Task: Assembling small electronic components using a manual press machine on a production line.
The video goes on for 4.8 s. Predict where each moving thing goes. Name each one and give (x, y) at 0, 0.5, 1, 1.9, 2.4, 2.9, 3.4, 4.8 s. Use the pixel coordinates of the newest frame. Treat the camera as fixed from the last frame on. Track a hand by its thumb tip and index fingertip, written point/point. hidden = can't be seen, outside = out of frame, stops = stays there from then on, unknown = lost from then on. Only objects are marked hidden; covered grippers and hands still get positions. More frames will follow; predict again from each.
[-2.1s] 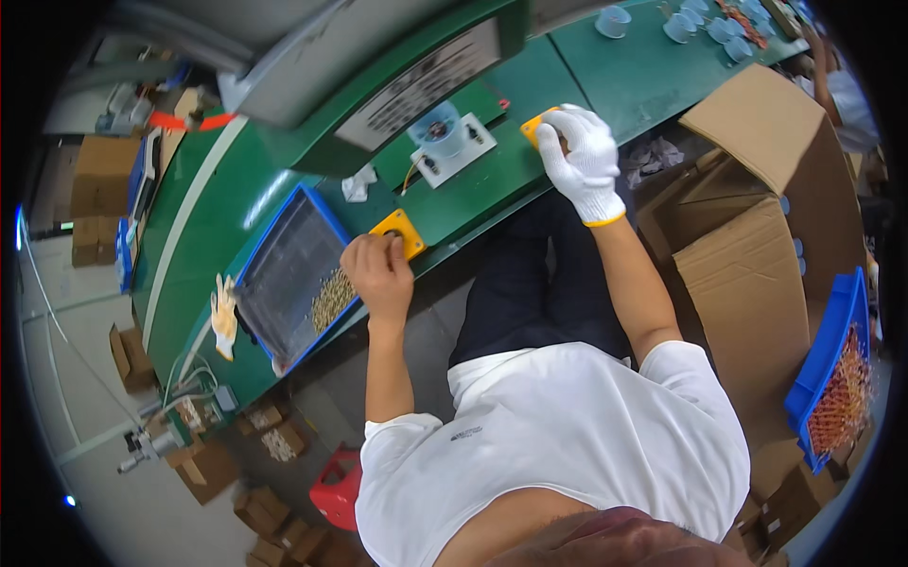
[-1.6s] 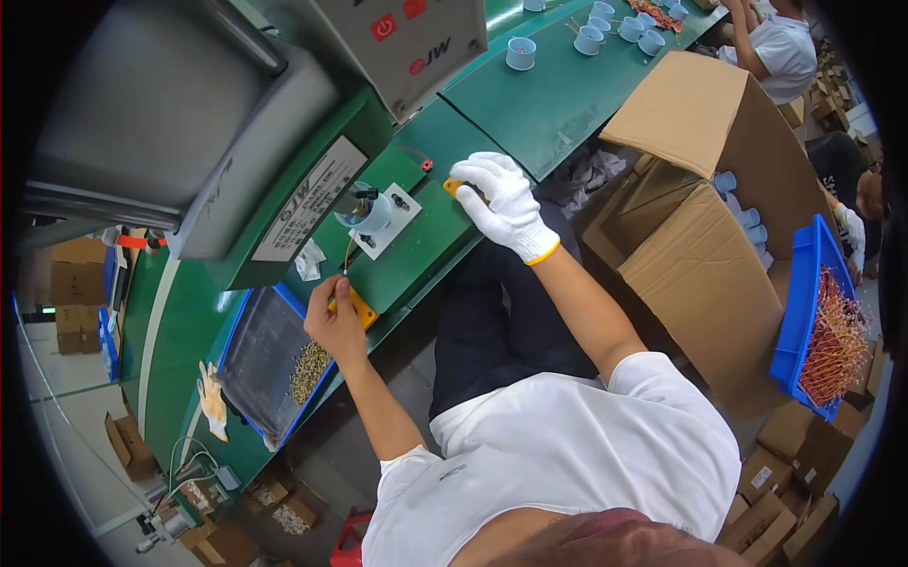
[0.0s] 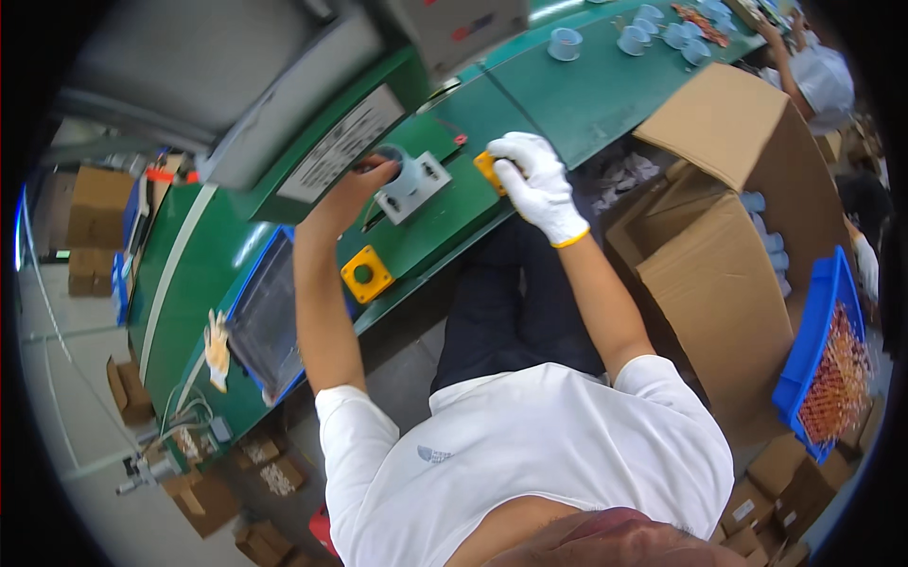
translucent blue plastic cup with wires: (397, 172) (397, 172) (397, 172) (397, 172) (500, 87) hidden hidden hidden
translucent blue plastic cup with wires: (565, 44) (565, 44) (565, 44) (565, 44) (565, 44) (520, 87) (458, 154) (417, 184)
left hand: (397, 162)/(381, 156) (367, 272)/(359, 268) (322, 283)/(312, 272) (325, 285)/(323, 285) (309, 290)/(312, 293) (321, 294)/(319, 294) (336, 302)/(330, 295) (336, 295)/(332, 296)
right hand: (504, 161)/(498, 147) (504, 165)/(504, 161) (512, 159)/(508, 156) (457, 194)/(463, 161) (466, 90)/(493, 50) (522, 28)/(540, 21) (446, 173)/(480, 110) (392, 196)/(396, 147)

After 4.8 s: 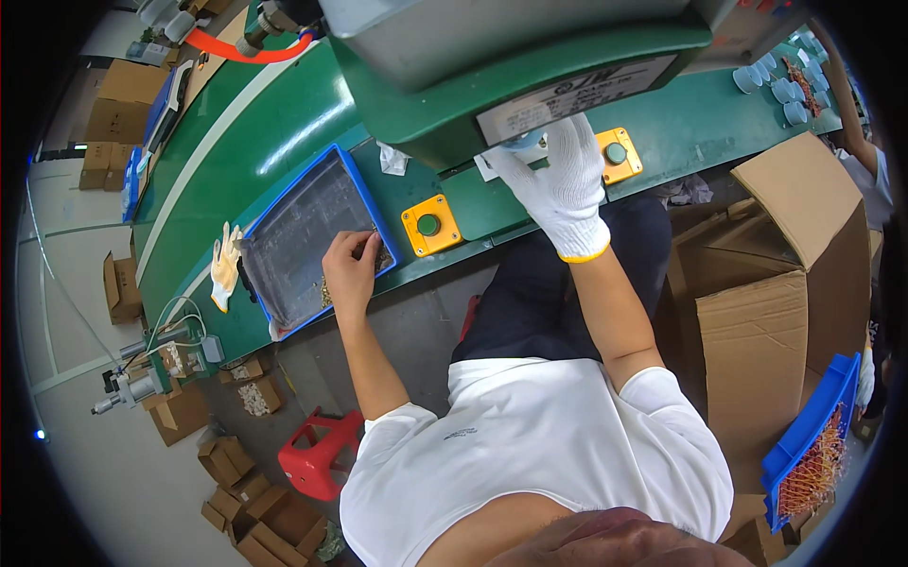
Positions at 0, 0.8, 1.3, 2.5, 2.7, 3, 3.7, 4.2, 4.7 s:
translucent blue plastic cup with wires: (526, 145) (514, 127) stops
left hand: (376, 235)/(370, 235) (366, 233)/(363, 233) (366, 233)/(361, 233) (366, 235)/(361, 234) (365, 234)/(361, 235) (363, 233)/(358, 234) (434, 220)/(427, 219) (435, 174)/(429, 182) (439, 181)/(432, 177)
right hand: (489, 148)/(518, 96) (607, 173)/(614, 161) (635, 149)/(625, 124) (582, 128)/(579, 114) (632, 169)/(643, 154) (598, 212)/(609, 194) (609, 148)/(616, 131) stops

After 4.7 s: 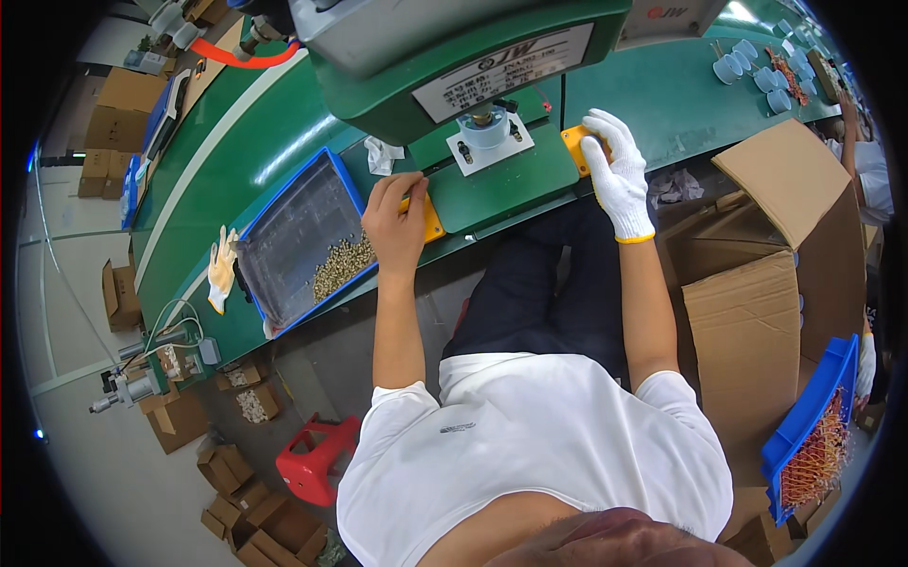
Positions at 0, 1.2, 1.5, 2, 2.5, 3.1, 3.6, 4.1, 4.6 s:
left hand: (423, 181)/(415, 177) (487, 110)/(471, 97) (473, 111)/(461, 95) (424, 212)/(414, 208) (353, 230)/(348, 224) (352, 234)/(348, 233) stops
right hand: (585, 140)/(588, 122) (587, 141)/(589, 122) (586, 141)/(587, 121) (594, 139)/(594, 134) (765, 294)/(755, 285) (499, 198)/(514, 169) (463, 145)/(491, 101) (609, 34)/(632, 32) (572, 17)/(595, 10)

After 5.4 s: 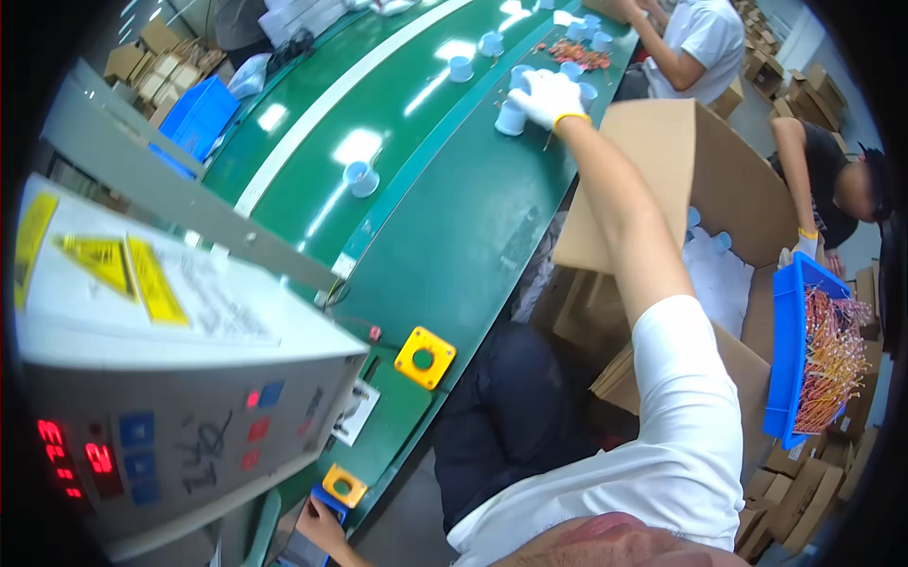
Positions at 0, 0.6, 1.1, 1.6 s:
bunch of blue plastic cups with wires: (516, 105) (514, 100) (495, 121) (410, 236)
right hand: (513, 96)/(529, 74) (514, 89)/(529, 84) (492, 107)/(504, 107) (398, 224)/(408, 205)

